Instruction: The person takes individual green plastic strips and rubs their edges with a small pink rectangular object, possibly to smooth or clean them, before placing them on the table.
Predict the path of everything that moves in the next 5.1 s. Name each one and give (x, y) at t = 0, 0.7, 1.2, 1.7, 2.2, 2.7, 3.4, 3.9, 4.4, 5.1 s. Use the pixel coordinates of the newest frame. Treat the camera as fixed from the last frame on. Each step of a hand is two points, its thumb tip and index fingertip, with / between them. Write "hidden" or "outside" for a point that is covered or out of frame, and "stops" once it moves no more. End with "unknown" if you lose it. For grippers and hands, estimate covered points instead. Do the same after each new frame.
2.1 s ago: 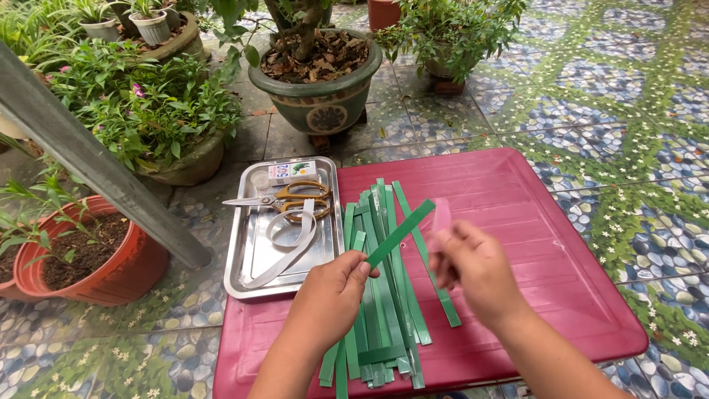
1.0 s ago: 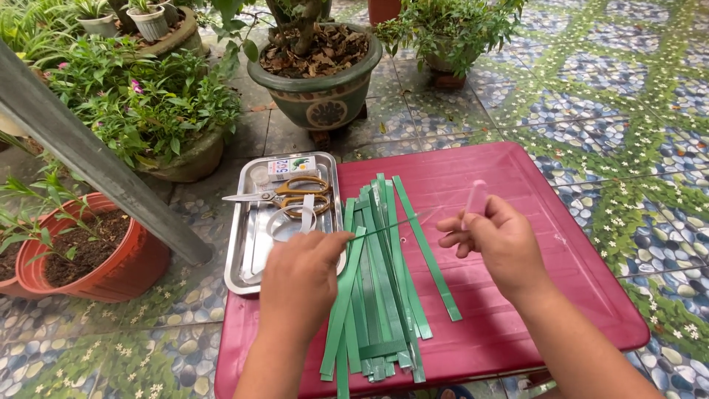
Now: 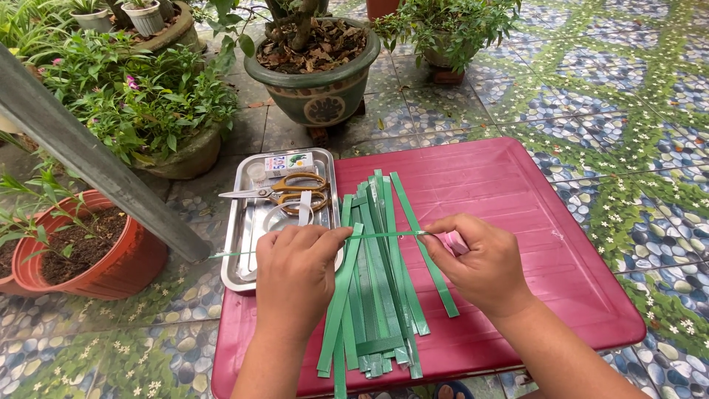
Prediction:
small pink rectangular tool: (454, 242) (408, 293) (406, 249) (392, 264) (474, 226) (514, 188) (478, 203) (503, 187) (437, 223) (496, 185)
green plastic strip: (321, 243) (326, 200) (408, 217) (422, 230) (395, 224) (400, 225) (403, 222) (415, 224) (392, 215) (397, 240)
left hand: (330, 244)/(348, 233) (363, 241)/(354, 229) (355, 268)/(366, 264) (359, 276)/(361, 295) (342, 265)/(353, 276) (345, 266)/(355, 282) (347, 265)/(357, 281) (353, 268)/(363, 286) (359, 263)/(376, 258) (367, 276)/(373, 298)
right hand: (426, 238)/(429, 233) (395, 278)/(400, 278) (406, 257)/(395, 275) (390, 279)/(396, 286) (478, 208)/(465, 240) (520, 187)/(501, 197) (481, 213)/(471, 228) (505, 192)/(486, 197) (437, 221)/(440, 250) (503, 190)/(486, 201)

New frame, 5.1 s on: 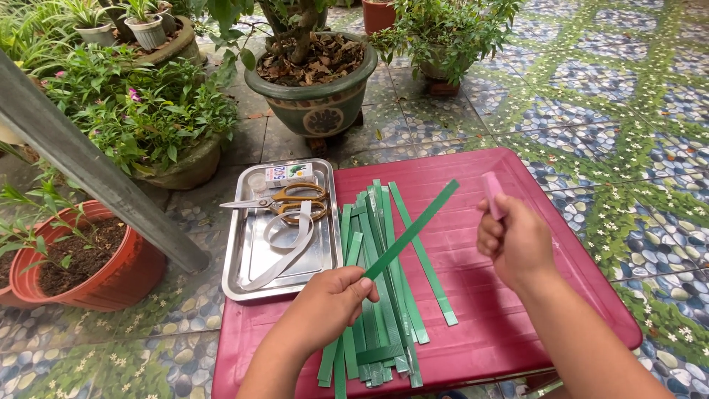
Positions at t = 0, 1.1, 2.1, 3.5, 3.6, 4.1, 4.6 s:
small pink rectangular tool: (493, 194) (456, 204) (418, 231) (433, 251) (437, 249) (452, 245) (407, 255)
green plastic strip: (397, 247) (388, 269) (394, 236) (515, 245) stops
green plastic strip: (422, 253) (422, 253) (422, 253) (422, 254) (430, 254) (443, 250) (398, 231)
left hand: (368, 283)/(373, 304) (371, 289)/(374, 314) (376, 283)/(395, 285) (372, 271)/(378, 275) (372, 271)/(378, 275) (376, 277)/(384, 280) (396, 286)/(394, 272)
right hand: (500, 198)/(483, 209) (459, 214)/(447, 228) (424, 241)/(400, 223) (425, 274)/(445, 275) (442, 273)/(454, 276) (448, 266)/(464, 272) (394, 265)/(409, 274)

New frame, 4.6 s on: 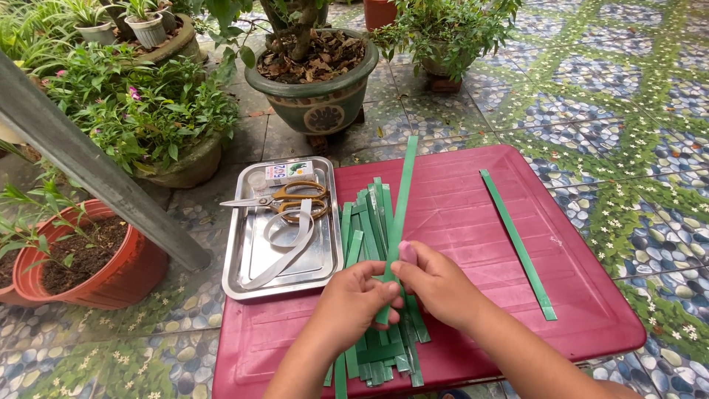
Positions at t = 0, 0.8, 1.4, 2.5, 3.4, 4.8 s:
small pink rectangular tool: (408, 253) (504, 189) (502, 197) (383, 264) (434, 223) (470, 207)
green plastic strip: (398, 229) (419, 224) (429, 223) (421, 227) (394, 222) (396, 234)
left hand: (397, 284)/(395, 270) (357, 269)/(366, 284) (358, 268)/(366, 284) (360, 270)/(367, 282) (369, 271)/(353, 290) (361, 271)/(378, 288)
right hand: (396, 263)/(410, 273) (502, 188)/(487, 206) (501, 187)/(494, 205) (388, 273)/(393, 294) (441, 229)/(427, 243) (478, 201)/(475, 226)

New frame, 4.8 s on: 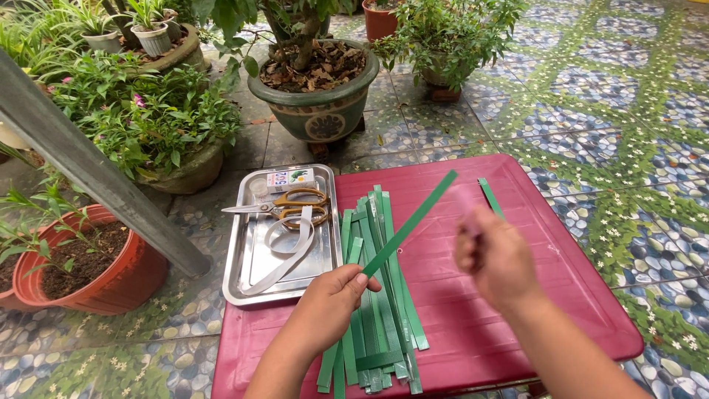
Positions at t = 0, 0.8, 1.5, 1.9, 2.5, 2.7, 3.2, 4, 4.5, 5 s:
small pink rectangular tool: (469, 214) (411, 237) (443, 218) (442, 209) (447, 215) (435, 217) (409, 238) (447, 213) (467, 205) (420, 226)
green plastic strip: (395, 241) (403, 246) (391, 242) (391, 265) (375, 258) (357, 244) (337, 235) (380, 255) (393, 254) (378, 278)
left hand: (360, 277)/(377, 294) (364, 282)/(374, 302) (360, 276)/(371, 296) (369, 289)/(380, 309) (335, 270)/(323, 256) (302, 240)/(291, 231) (339, 255)/(357, 262) (362, 279)/(372, 300) (366, 284)/(374, 306) (370, 289)/(376, 312)
right hand: (476, 208)/(473, 232) (424, 243)/(418, 266) (449, 228)/(446, 238) (436, 207)/(444, 234) (458, 216)/(449, 226) (447, 221)/(439, 237) (413, 242)/(408, 268) (456, 223)/(451, 246) (472, 204)/(462, 223) (428, 231)/(426, 252)

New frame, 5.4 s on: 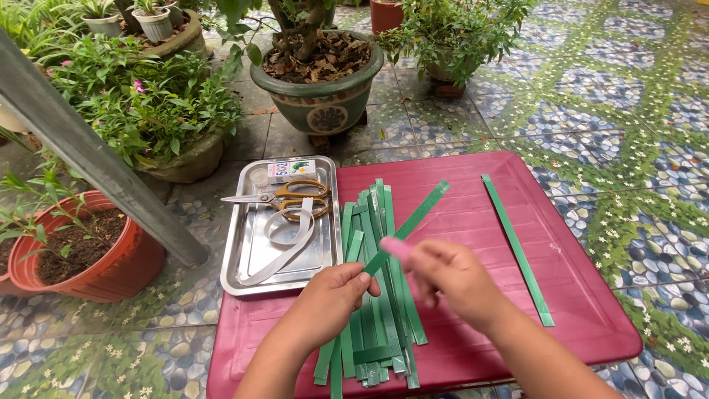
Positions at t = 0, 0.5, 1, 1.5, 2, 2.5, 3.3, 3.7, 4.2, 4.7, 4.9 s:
small pink rectangular tool: (398, 250) (471, 202) (385, 256) (410, 229) (455, 205) (467, 202) (439, 219) (408, 240) (460, 225) (442, 229) (434, 229)
green plastic strip: (384, 254) (375, 235) (387, 253) (381, 255) (380, 254) (386, 251) (373, 246) (390, 263) (490, 254) (467, 213) (467, 213)
green plastic strip: (354, 247) (354, 247) (354, 247) (354, 247) (354, 247) (354, 247) (354, 247) (354, 247) (354, 247) (334, 303) (337, 299)
left hand: (366, 277)/(372, 299) (350, 261)/(374, 281) (371, 279)/(376, 294) (364, 277)/(370, 296) (364, 276)/(372, 294) (366, 278)/(372, 297) (357, 287)/(380, 272) (392, 290)/(400, 290) (346, 294)/(321, 293) (324, 307)/(326, 299) (330, 299)/(337, 294)
right hand: (404, 253)/(407, 277) (482, 203)/(467, 218) (397, 258)/(397, 277) (424, 235)/(416, 258) (466, 210)/(453, 228) (474, 206)/(461, 221) (448, 219)/(427, 215) (413, 242)/(395, 248) (461, 223)/(490, 251) (446, 230)/(459, 256) (441, 233)/(450, 251)

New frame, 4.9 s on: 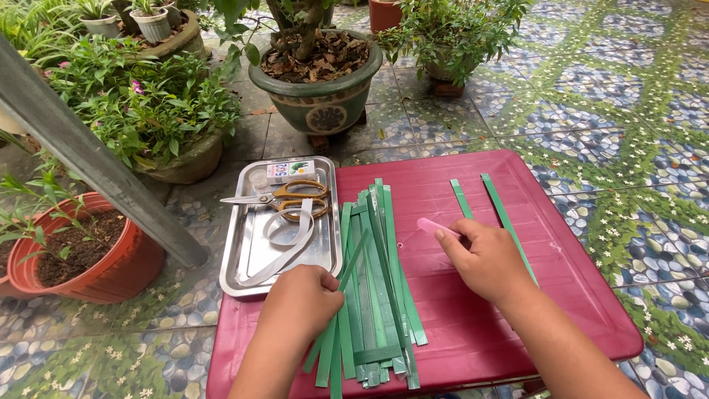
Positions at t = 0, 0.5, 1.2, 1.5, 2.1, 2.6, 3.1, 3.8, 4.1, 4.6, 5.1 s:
small pink rectangular tool: (434, 228) (384, 260) (397, 245) (415, 228) (408, 236) (451, 209) (382, 275) (411, 228) (409, 238) (425, 222) (442, 217)
green plastic strip: (337, 298) (372, 268) (370, 269) (369, 266) (372, 266) (364, 266) (386, 270) (378, 278) (375, 270) stops
left hand: (330, 298)/(337, 293) (368, 272)/(377, 292) (367, 273)/(378, 292) (363, 271)/(376, 289) (367, 272)/(378, 290) (374, 280)/(361, 290) (388, 282)/(394, 302) (377, 286)/(386, 307) (374, 279)/(384, 299) stops
right hand: (441, 232)/(450, 251) (391, 265)/(396, 285) (399, 244)/(411, 268) (426, 241)/(422, 256) (410, 238)/(423, 265) (460, 210)/(448, 227) (391, 276)/(393, 296) (421, 232)/(421, 254) (425, 245)/(422, 265) (436, 232)/(432, 251) (454, 217)/(427, 223)

